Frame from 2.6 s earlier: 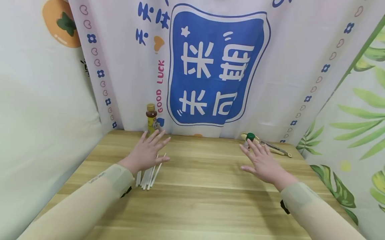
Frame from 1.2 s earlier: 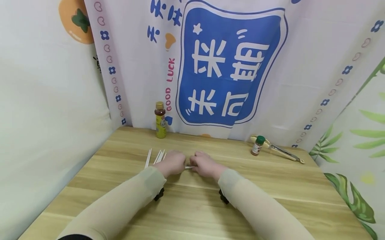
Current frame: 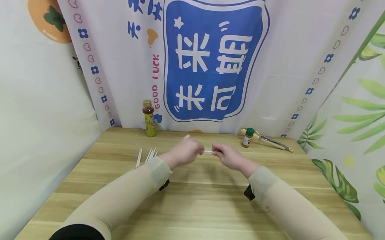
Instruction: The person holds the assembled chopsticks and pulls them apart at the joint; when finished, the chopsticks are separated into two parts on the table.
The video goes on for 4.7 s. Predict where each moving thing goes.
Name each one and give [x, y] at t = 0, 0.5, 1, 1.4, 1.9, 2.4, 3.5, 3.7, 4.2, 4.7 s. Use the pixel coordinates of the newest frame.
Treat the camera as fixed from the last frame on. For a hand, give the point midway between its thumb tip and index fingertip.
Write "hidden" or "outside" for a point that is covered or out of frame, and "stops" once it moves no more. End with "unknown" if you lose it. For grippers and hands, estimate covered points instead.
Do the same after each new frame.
white chopstick handle half: [188, 151] [183, 148] [194, 156] [195, 157] [189, 158] stops
white chopstick tip half: [219, 152] [230, 148] [217, 158] [217, 159] stops
white chopstick handle half: hidden hidden hidden hidden hidden hidden [185, 156] [193, 161] [201, 161] [165, 149]
white chopstick tip half: hidden hidden hidden hidden hidden hidden [196, 152] [204, 159] [209, 161] [250, 151]

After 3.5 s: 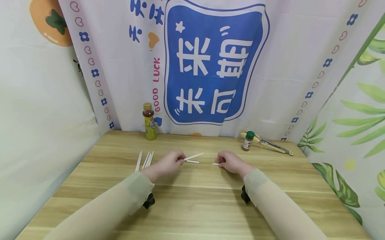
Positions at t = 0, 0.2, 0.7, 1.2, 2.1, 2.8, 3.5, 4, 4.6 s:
white chopstick handle half: [185, 159] [193, 164] [201, 164] [165, 152] [193, 167] [189, 167] stops
white chopstick tip half: [197, 155] [205, 162] [210, 164] [251, 154] [219, 169] stops
white chopstick handle half: hidden hidden hidden hidden hidden hidden hidden [154, 164] [183, 158]
white chopstick tip half: hidden hidden hidden hidden hidden hidden hidden [161, 155] [196, 155]
left hand: [180, 161] [187, 166] [196, 167] [161, 155] [184, 167] [167, 160] [143, 166] [148, 167] [177, 160]
right hand: [214, 163] [211, 156] [205, 166] [244, 156] [214, 169] [214, 169] [214, 169] [214, 169] [212, 166]

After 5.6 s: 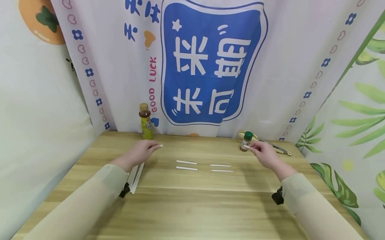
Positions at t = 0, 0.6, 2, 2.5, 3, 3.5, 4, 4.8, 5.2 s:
white chopstick handle half: [158, 146] [192, 156] [190, 159] stops
white chopstick tip half: [249, 147] [218, 157] [215, 161] [215, 161] [215, 161] [215, 162] [217, 161] [221, 161] [221, 161]
white chopstick handle half: hidden hidden hidden hidden [149, 163] [180, 158] [197, 164] [192, 170] [192, 175]
white chopstick tip half: hidden hidden hidden hidden [153, 156] [189, 154] [203, 165] [222, 174] [219, 177]
left hand: [158, 148] [184, 156] [138, 162] [136, 164] [143, 165] [174, 160] [193, 168] [184, 172] [187, 175]
right hand: [241, 149] [215, 157] [214, 161] [214, 161] [214, 161] [214, 160] [196, 166] [219, 175] [217, 177]

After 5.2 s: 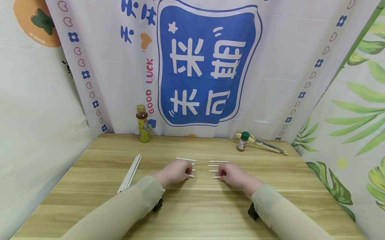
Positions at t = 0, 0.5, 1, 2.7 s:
left hand: [185, 176] [185, 175] [177, 169] [160, 161]

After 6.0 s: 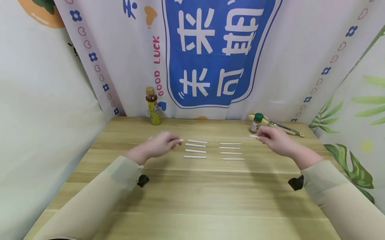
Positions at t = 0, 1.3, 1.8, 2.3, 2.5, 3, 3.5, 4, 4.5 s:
white chopstick handle half: [179, 141] [200, 166] [196, 169] stops
white chopstick tip half: [255, 137] [229, 166] [229, 167] [229, 167] [229, 167] [230, 167] [229, 166] hidden hidden
white chopstick handle half: hidden hidden hidden hidden hidden [153, 150] [191, 148] [208, 155] [210, 153]
white chopstick tip half: hidden hidden hidden hidden hidden [159, 141] [205, 146] [215, 155] [216, 153]
left hand: [176, 146] [192, 160] [154, 145] [139, 151] [139, 151] [147, 153] [184, 150] [204, 156] [204, 157]
right hand: [250, 141] [227, 164] [228, 164] [228, 164] [228, 164] [228, 164] [226, 161] [211, 157] [213, 156]

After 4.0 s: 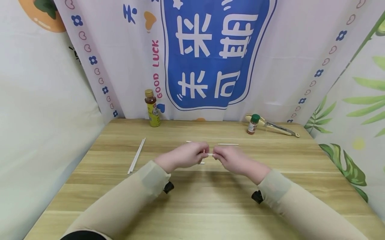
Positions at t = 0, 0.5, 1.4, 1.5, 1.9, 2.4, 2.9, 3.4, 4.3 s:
white chopstick handle half: [206, 155] [208, 152] [178, 140] [175, 139] [193, 160] [199, 167] [199, 167] [195, 167] [195, 167]
white chopstick tip half: [213, 155] [214, 152] [256, 131] [260, 129] [233, 158] [227, 168] stops

